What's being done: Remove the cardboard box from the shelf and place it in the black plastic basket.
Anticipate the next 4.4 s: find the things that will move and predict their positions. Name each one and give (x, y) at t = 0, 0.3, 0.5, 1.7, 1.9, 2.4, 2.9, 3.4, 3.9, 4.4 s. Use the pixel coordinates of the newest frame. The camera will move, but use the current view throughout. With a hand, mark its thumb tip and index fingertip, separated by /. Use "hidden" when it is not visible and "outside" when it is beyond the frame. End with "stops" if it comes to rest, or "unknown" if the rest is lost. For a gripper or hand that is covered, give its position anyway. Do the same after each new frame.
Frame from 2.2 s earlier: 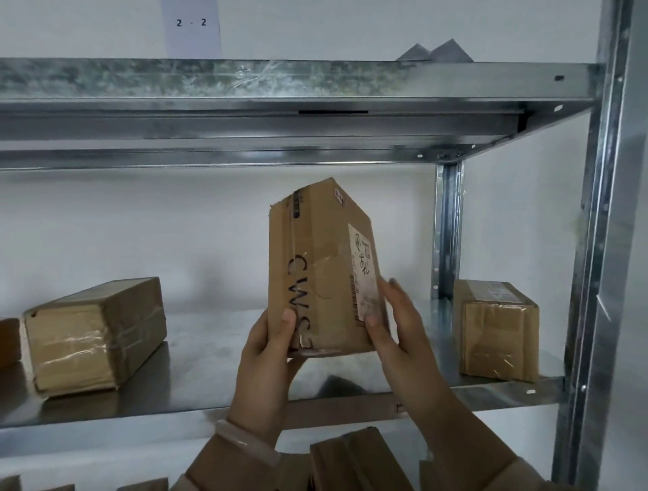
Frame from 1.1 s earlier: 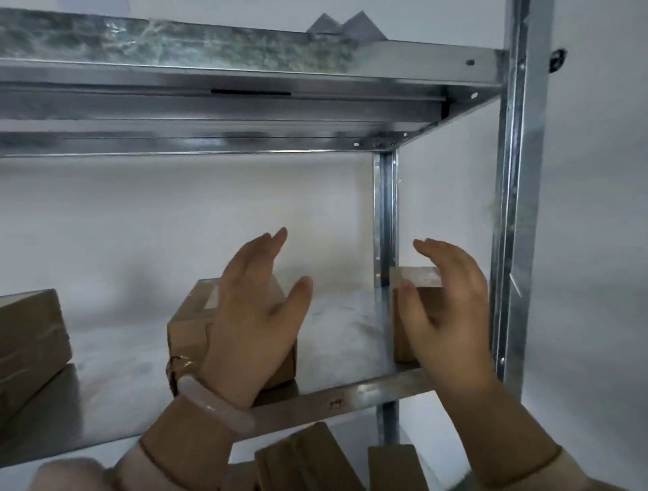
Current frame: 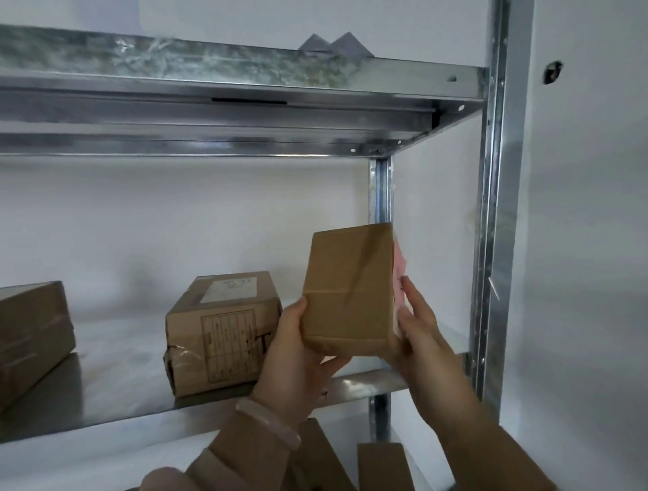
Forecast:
small cardboard box with pink note: (352, 292) (298, 302) (151, 353) hidden hidden hidden hidden hidden outside outside
left hand: (313, 296)/(332, 296) (268, 329)/(256, 283) (126, 443)/(131, 335) unknown
right hand: (400, 299)/(403, 272) (334, 326)/(356, 272) (174, 391)/(225, 299) unknown

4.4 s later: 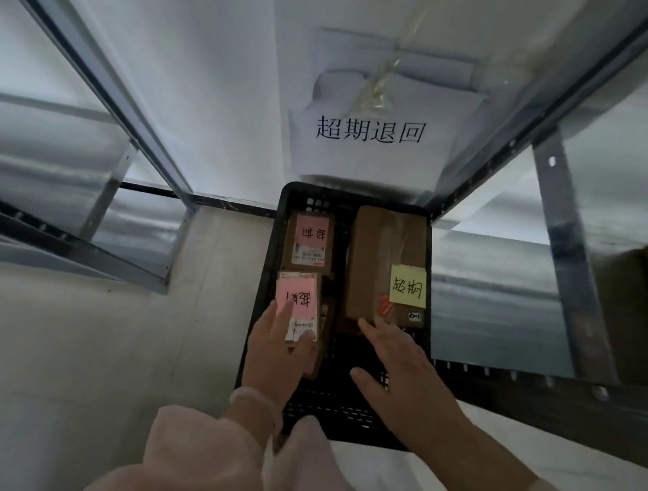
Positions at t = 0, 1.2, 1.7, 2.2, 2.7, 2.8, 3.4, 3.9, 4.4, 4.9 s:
red-printed cardboard box with blue note: outside outside outside hidden hidden hidden hidden hidden outside (393, 386)

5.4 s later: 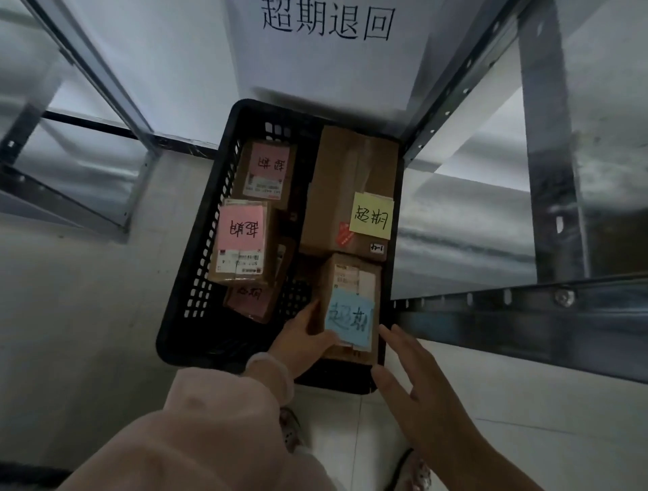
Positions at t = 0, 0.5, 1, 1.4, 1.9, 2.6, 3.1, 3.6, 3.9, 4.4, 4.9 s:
left hand: (341, 333)/(322, 297) (350, 370)/(332, 321) outside unknown
right hand: (377, 371)/(375, 326) (391, 407)/(399, 342) outside unknown

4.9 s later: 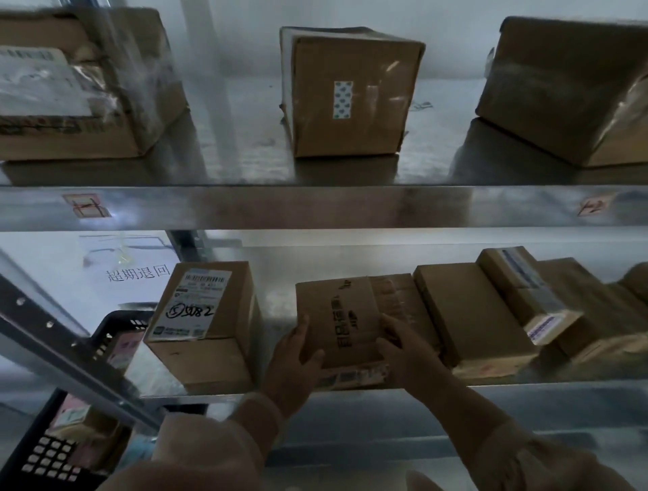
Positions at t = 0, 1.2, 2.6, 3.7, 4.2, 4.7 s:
black-printed square cardboard box with blue note: (341, 329) (321, 308) outside (3, 485) (112, 435) (111, 436)
left hand: (322, 350)/(308, 312) (292, 323)/(300, 314) outside outside (85, 449)/(88, 425) (66, 457)/(77, 419)
right hand: (374, 340)/(373, 316) (366, 303)/(355, 288) outside outside/(35, 455) (89, 490)/(111, 446) (56, 485)/(91, 430)

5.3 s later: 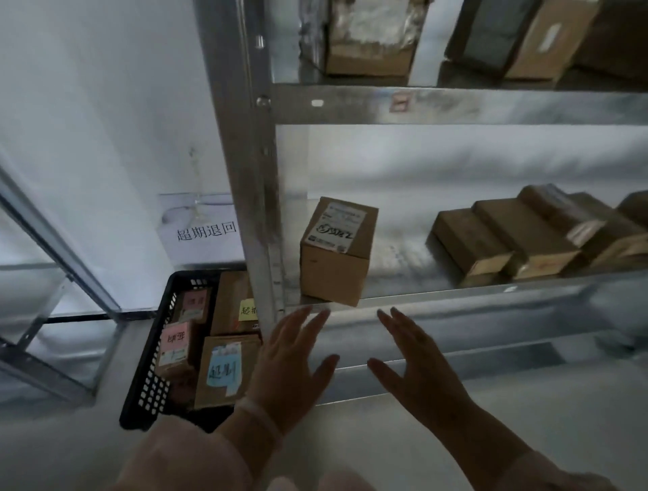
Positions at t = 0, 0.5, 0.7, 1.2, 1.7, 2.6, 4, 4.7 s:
tall cardboard box with white numbered label: (338, 250) (341, 240) (344, 234) (349, 231) stops
small narrow cardboard box with white label: (471, 243) (471, 243) (471, 243) (471, 243) (459, 243) (451, 231) (427, 245) (427, 245)
flat rectangular cardboard box with blue note: (524, 237) (524, 237) (524, 237) (524, 237) (524, 237) (524, 237) (516, 233) (492, 236)
left hand: (337, 354)/(326, 309) (366, 309)/(362, 266) (385, 289)/(374, 254) (439, 266)/(437, 235) (468, 252)/(448, 232) (463, 228)/(454, 232) (527, 235)/(502, 216) (489, 246)/(475, 228)
right hand: (366, 359)/(380, 309) (468, 347)/(483, 300) (464, 316)/(473, 275) (473, 273)/(486, 246) (483, 275)/(480, 254) (493, 233)/(487, 216) (543, 239)/(546, 217) (542, 231)/(528, 232)

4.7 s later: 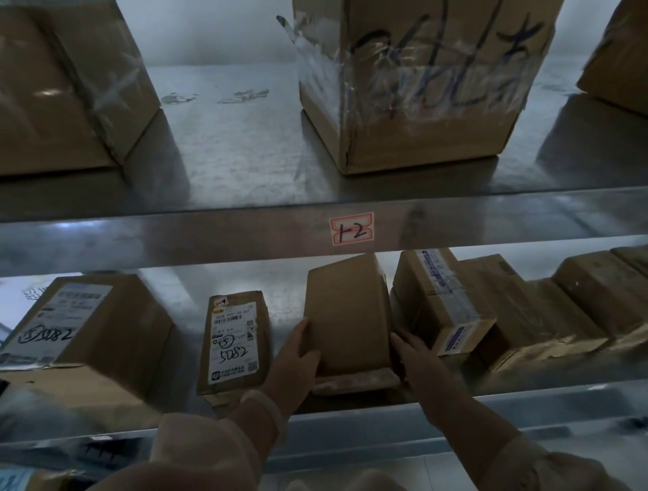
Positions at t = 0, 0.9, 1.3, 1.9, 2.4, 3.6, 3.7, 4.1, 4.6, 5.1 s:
flat rectangular cardboard box with blue note: (348, 324) (330, 313) (299, 313) outside outside outside outside (22, 377) stops
left hand: (316, 350)/(311, 318) (313, 313)/(301, 288) (275, 350)/(258, 310) outside outside outside outside outside/(2, 372) outside outside
right hand: (389, 335)/(386, 327) (361, 331)/(344, 313) (332, 355)/(318, 330) outside outside outside outside outside outside outside

